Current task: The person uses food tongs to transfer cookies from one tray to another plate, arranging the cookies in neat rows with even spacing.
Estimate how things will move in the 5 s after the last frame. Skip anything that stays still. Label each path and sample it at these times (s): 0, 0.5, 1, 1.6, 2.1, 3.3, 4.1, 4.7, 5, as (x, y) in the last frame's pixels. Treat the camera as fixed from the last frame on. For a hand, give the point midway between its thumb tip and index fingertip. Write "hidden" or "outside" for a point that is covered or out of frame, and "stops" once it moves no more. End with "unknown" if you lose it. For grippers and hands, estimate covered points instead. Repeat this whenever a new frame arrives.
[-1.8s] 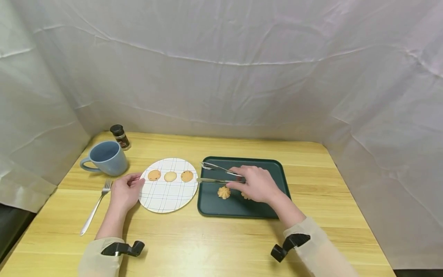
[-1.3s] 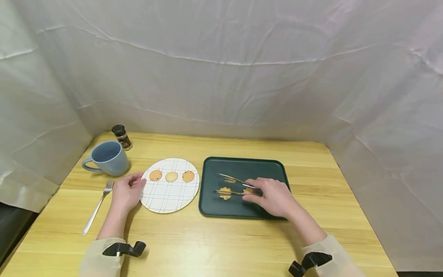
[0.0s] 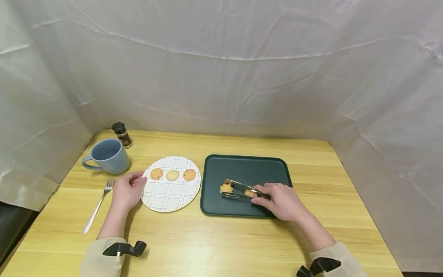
metal food tongs: (244, 191) (243, 191) (243, 185) (231, 182) (218, 182) (204, 187) (216, 187) (247, 190) (257, 192)
flower-shaped butter cookie: (226, 189) (226, 188) (224, 183) (213, 180) (200, 182) (186, 188) stops
right hand: (254, 194) (253, 193) (253, 189) (242, 186) (229, 186) (213, 189) (224, 190) (254, 195) (263, 197)

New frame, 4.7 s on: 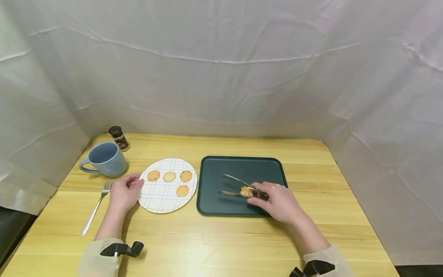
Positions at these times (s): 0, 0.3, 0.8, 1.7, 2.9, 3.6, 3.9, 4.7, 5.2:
metal food tongs: (243, 189) (253, 191) (262, 194) (263, 193) (258, 193) (256, 193) (250, 188) (228, 183) (215, 185)
flower-shaped butter cookie: (246, 192) (246, 192) (246, 191) (246, 189) (240, 190) (237, 189) (232, 186) (209, 182) (197, 185)
right hand: (250, 194) (259, 195) (270, 197) (272, 197) (266, 197) (265, 196) (260, 192) (238, 187) (226, 188)

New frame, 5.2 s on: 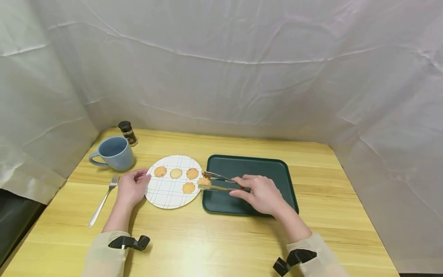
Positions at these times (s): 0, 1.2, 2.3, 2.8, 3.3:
metal food tongs: (221, 183) (198, 185) (190, 187) stops
flower-shaped butter cookie: (204, 182) (180, 185) (174, 187) stops
right hand: (233, 187) (208, 188) (199, 188) stops

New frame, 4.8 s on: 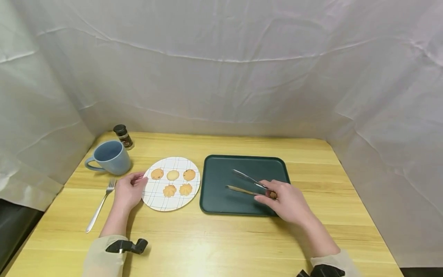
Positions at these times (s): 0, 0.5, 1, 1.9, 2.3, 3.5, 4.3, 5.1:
metal food tongs: (251, 185) (268, 190) (283, 194) (290, 197) (291, 197) (289, 192) (274, 184) (248, 178)
flower-shaped butter cookie: (273, 194) (273, 194) (273, 194) (272, 190) (272, 189) (271, 185) (254, 179) (230, 175)
right hand: (257, 191) (275, 195) (289, 197) (299, 200) (299, 200) (298, 196) (281, 189) (257, 183)

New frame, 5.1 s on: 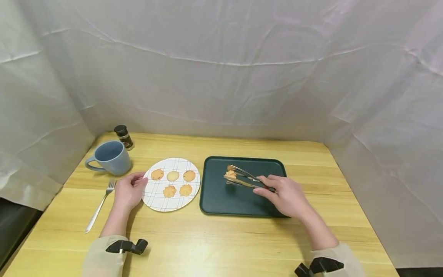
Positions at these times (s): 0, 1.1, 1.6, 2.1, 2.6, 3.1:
metal food tongs: (248, 178) (210, 180) (197, 181) (183, 182) (174, 181) (167, 182)
flower-shaped butter cookie: (230, 175) (195, 178) (182, 179) (169, 181) (160, 182) (152, 183)
right hand: (257, 184) (222, 184) (208, 185) (195, 184) (185, 183) (178, 183)

